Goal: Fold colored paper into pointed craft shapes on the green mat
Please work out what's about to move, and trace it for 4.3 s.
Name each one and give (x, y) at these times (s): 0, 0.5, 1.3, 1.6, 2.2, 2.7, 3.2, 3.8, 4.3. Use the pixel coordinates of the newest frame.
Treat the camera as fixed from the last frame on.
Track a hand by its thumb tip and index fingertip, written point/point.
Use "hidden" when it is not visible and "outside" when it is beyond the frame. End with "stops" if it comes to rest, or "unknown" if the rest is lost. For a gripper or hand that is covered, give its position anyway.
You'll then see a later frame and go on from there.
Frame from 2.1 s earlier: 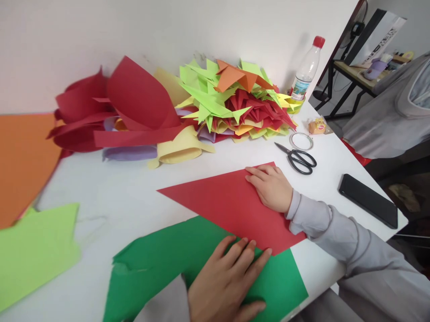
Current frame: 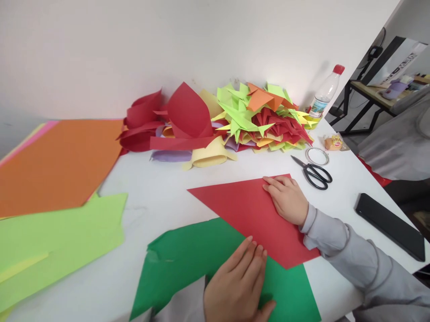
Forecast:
left hand: (279, 297)/(270, 258) (264, 267)/(260, 244) (249, 242)/(245, 225) (241, 229)/(233, 215) (226, 214)/(217, 205) (222, 210)/(213, 200) (217, 211)/(207, 201) (217, 209)/(203, 207) (217, 208)/(202, 204)

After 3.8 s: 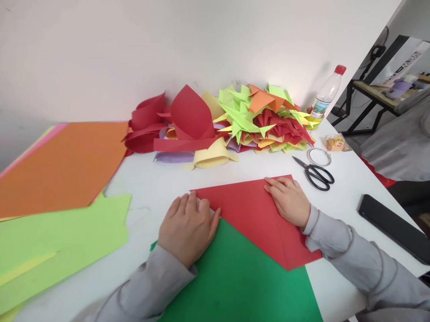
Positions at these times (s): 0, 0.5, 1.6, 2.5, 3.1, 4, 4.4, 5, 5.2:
red paper sheet: (259, 214) (258, 214) (258, 213) (258, 213) (258, 213) (258, 212) (241, 201) stops
left hand: (219, 210)/(205, 208) (218, 209)/(204, 205) (220, 210)/(201, 201) (220, 210)/(201, 202) (220, 210)/(208, 198) (235, 247)/(245, 236) (234, 244)/(243, 234) (240, 250)/(251, 238) (236, 246)/(247, 234)
right hand: (274, 195)/(264, 189) (274, 195)/(265, 189) (274, 195)/(265, 189) (274, 195)/(265, 189) (274, 195)/(265, 188) (271, 197)/(265, 187) (262, 233)/(253, 227) (255, 237)/(248, 228) (258, 234)/(250, 225)

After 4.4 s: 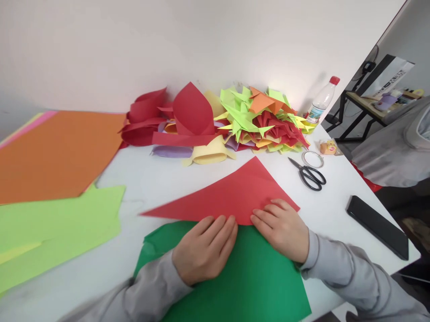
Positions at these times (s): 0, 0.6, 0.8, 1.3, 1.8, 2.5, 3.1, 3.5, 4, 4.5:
red paper sheet: (239, 197) (236, 199) (239, 197) (226, 190) (238, 196) (259, 185) (260, 185) (260, 186) (256, 217) (243, 237)
left hand: (230, 237)/(239, 228) (236, 242)/(246, 232) (232, 238)/(242, 228) (222, 223)/(231, 219) (230, 236)/(243, 226) (204, 198)/(212, 198) (184, 184)/(187, 186) (199, 199)/(202, 198) (207, 215)/(224, 211) (206, 205)/(227, 199)
right hand: (258, 227)/(249, 221) (250, 231)/(244, 223) (253, 228)/(246, 220) (273, 212)/(265, 207) (255, 223)/(248, 214) (274, 207)/(265, 200) (275, 207)/(265, 201) (273, 207)/(266, 203) (287, 192)/(278, 192) (275, 220)/(268, 213)

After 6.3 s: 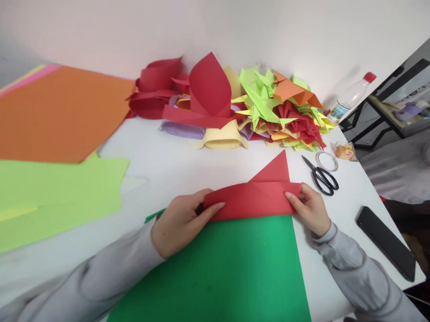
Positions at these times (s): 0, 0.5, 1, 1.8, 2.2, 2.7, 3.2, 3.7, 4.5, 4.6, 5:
red paper sheet: (257, 197) (256, 193) (259, 191) (261, 189) (252, 186) (246, 192) (247, 190) (246, 188) (247, 197) (249, 205) (252, 208)
left hand: (223, 203)/(212, 212) (222, 210)/(231, 196) (256, 245)/(258, 211) (257, 247)/(259, 212) (258, 246)/(260, 216) (258, 240)/(259, 220) (262, 244)/(263, 220) (262, 249)/(264, 221) (217, 214)/(229, 205) (216, 212)/(231, 205) (230, 238)/(245, 224)
right hand: (286, 195)/(291, 199) (286, 189)/(291, 194) (289, 190)/(292, 193) (275, 197)/(271, 181) (249, 188)/(254, 177) (234, 181)/(248, 178) (237, 174)/(250, 180) (237, 173)/(249, 179) (240, 182)/(251, 186) (242, 191)/(253, 194) (254, 210)/(257, 209)

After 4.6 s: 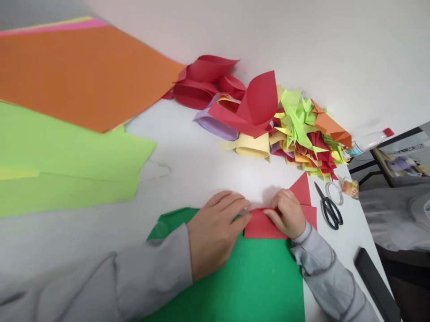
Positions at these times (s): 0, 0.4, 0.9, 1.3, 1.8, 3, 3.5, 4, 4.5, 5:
red paper sheet: (271, 225) (273, 230) (275, 235) (273, 233) (269, 234) (270, 232) (280, 224) stops
left hand: (239, 226)/(252, 221) (243, 256)/(260, 245) (233, 280)/(245, 272) (234, 277)/(244, 273) (247, 274)/(248, 279) outside/(273, 270) outside/(268, 273) outside/(268, 276) (257, 302)/(256, 262) (255, 267)/(255, 247)
right hand: (265, 209)/(272, 213) (281, 234)/(280, 233) (287, 261)/(289, 255) (278, 240)/(280, 240) (255, 215)/(269, 217) (261, 206)/(267, 208) (277, 272)/(273, 260) (274, 265)/(274, 263) (273, 265)/(273, 263) (281, 258)/(275, 243)

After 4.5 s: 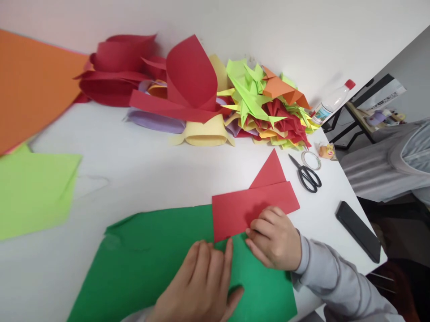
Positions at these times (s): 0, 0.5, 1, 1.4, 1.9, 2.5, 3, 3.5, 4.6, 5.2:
red paper sheet: (253, 200) (252, 201) (240, 209) (236, 204) (234, 198) (220, 198) (223, 195) (228, 190) (235, 190) (236, 190)
left hand: (236, 276)/(232, 242) (226, 247)/(228, 230) (231, 248)/(245, 231) (235, 248)/(250, 223) (221, 238)/(247, 213) (228, 235)/(233, 196) (223, 232)/(234, 192) (227, 217)/(234, 187) (229, 213)/(236, 183) (229, 214)/(236, 182)
right hand: (247, 240)/(250, 239) (252, 232)/(245, 220) (266, 201)/(262, 195) (266, 209)/(256, 201) (261, 254)/(252, 244) (247, 259)/(237, 242) (246, 259)/(239, 239) (233, 265)/(232, 235) (230, 260)/(226, 230) (230, 261)/(228, 232)

